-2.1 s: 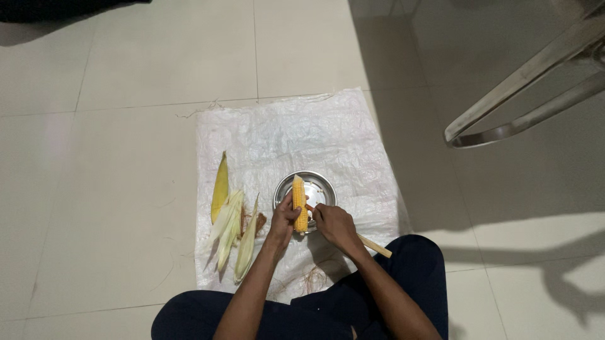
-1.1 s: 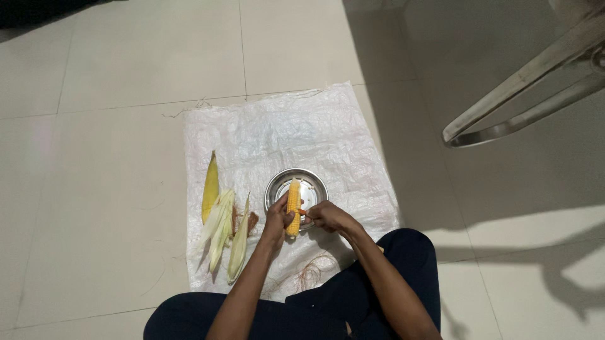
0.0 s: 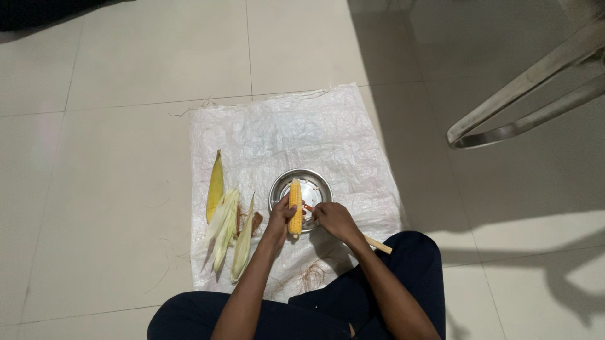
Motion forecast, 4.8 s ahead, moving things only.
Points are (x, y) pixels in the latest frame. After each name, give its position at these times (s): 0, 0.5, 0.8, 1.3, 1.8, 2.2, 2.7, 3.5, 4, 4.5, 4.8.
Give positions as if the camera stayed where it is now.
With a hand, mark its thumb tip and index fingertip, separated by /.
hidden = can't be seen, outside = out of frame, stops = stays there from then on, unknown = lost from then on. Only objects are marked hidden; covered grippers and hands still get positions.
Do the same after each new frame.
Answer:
left hand: (297, 206)/(298, 190) (298, 210)/(297, 188) (298, 212)/(298, 189) (298, 211)/(301, 193) (297, 211)/(303, 197) (301, 200)/(307, 204) (292, 198)/(304, 196) (294, 215)/(297, 189) (295, 215)/(294, 188) (298, 213)/(302, 192) (296, 205)/(302, 191)
right hand: (314, 209)/(316, 219) (310, 214)/(315, 219) (309, 214)/(313, 222) (312, 211)/(311, 221) (317, 207)/(316, 218) (315, 207)/(316, 218) (313, 210)/(315, 218) (312, 215)/(315, 223) (313, 224)/(317, 223) (309, 215)/(312, 225) (309, 213)/(312, 224)

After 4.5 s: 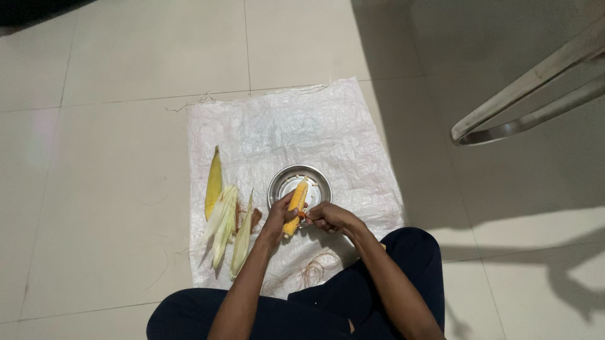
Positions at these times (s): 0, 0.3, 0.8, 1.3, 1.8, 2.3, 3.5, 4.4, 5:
orange-tipped tool with wooden handle: (304, 214) (305, 213) (313, 203) (314, 200) (307, 210) (304, 215) (308, 206) (313, 207) (309, 210)
left hand: (297, 211)/(301, 190) (296, 203)/(301, 189) (296, 207)/(296, 187) (297, 198)/(296, 191) (295, 208)/(295, 187) (293, 210)/(297, 188) (296, 201)/(297, 194) (302, 203)/(302, 192) (296, 207)/(297, 188)
right hand: (309, 213)/(311, 223) (308, 211)/(311, 222) (317, 202)/(317, 215) (318, 200)/(318, 213) (312, 212)/(314, 223) (307, 214)/(310, 226) (313, 207)/(314, 219) (317, 209)/(318, 218) (313, 210)/(316, 221)

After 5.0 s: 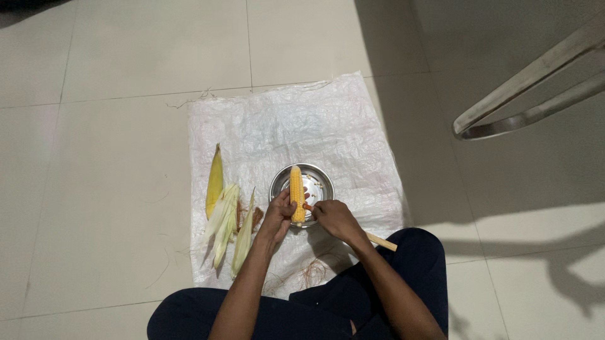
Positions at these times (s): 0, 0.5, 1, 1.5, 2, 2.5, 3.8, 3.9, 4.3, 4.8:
left hand: (297, 205)/(298, 185) (294, 201)/(297, 183) (299, 202)/(302, 186) (299, 196)/(306, 197) (299, 206)/(301, 187) (301, 209)/(299, 182) (292, 206)/(292, 186) (292, 207)/(295, 186) stops

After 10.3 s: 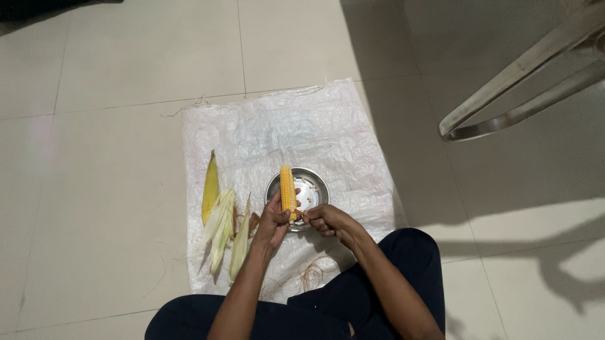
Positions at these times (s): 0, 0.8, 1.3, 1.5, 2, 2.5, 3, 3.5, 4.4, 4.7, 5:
orange-tipped tool with wooden handle: (301, 213) (308, 204) (310, 202) (309, 202) (309, 203) (309, 203) (310, 203) (303, 212) (299, 214) (299, 213) (297, 219)
left hand: (293, 215)/(289, 184) (295, 203)/(291, 187) (287, 200)/(290, 189) (293, 208)/(291, 188) (288, 212)/(289, 186) (292, 213)/(290, 185) (296, 210)/(289, 183) (286, 210)/(290, 187) (293, 204)/(287, 184) (292, 202)/(284, 183) (289, 200)/(283, 181)
right hand: (306, 212)/(308, 222) (311, 205)/(312, 219) (313, 202)/(315, 217) (314, 202)/(314, 216) (312, 203)/(314, 218) (313, 204)/(314, 218) (313, 204)/(316, 217) (306, 212)/(307, 224) (303, 221)/(307, 221) (301, 215)/(307, 222) (297, 227)/(305, 229)

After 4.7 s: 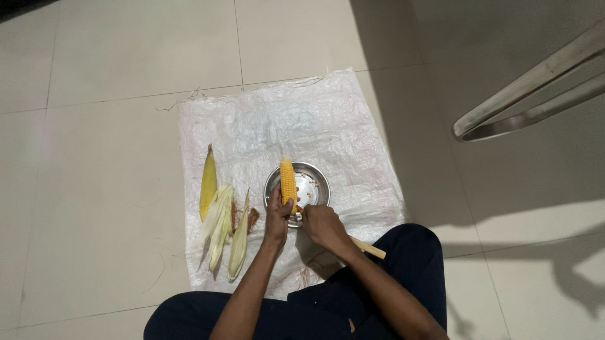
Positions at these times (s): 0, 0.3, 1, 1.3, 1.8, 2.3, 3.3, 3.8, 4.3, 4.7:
orange-tipped tool with wooden handle: (301, 210) (298, 216) (302, 210) (300, 211) (300, 212) (307, 203) (313, 196) (316, 194) (318, 195) (303, 238)
left hand: (293, 199)/(285, 179) (290, 197)/(284, 178) (295, 200)/(285, 179) (295, 199)/(285, 180) (283, 196)/(286, 182) (286, 207)/(290, 187) (280, 193)/(295, 194) (286, 200)/(294, 188) (296, 204)/(291, 183) (288, 201)/(287, 182)
right hand: (303, 212)/(309, 219) (298, 224)/(307, 226) (305, 213)/(310, 221) (304, 215)/(309, 220) (303, 211)/(303, 222) (313, 203)/(312, 214) (317, 196)/(315, 211) (306, 207)/(311, 198) (303, 205)/(307, 190) (299, 257)/(299, 255)

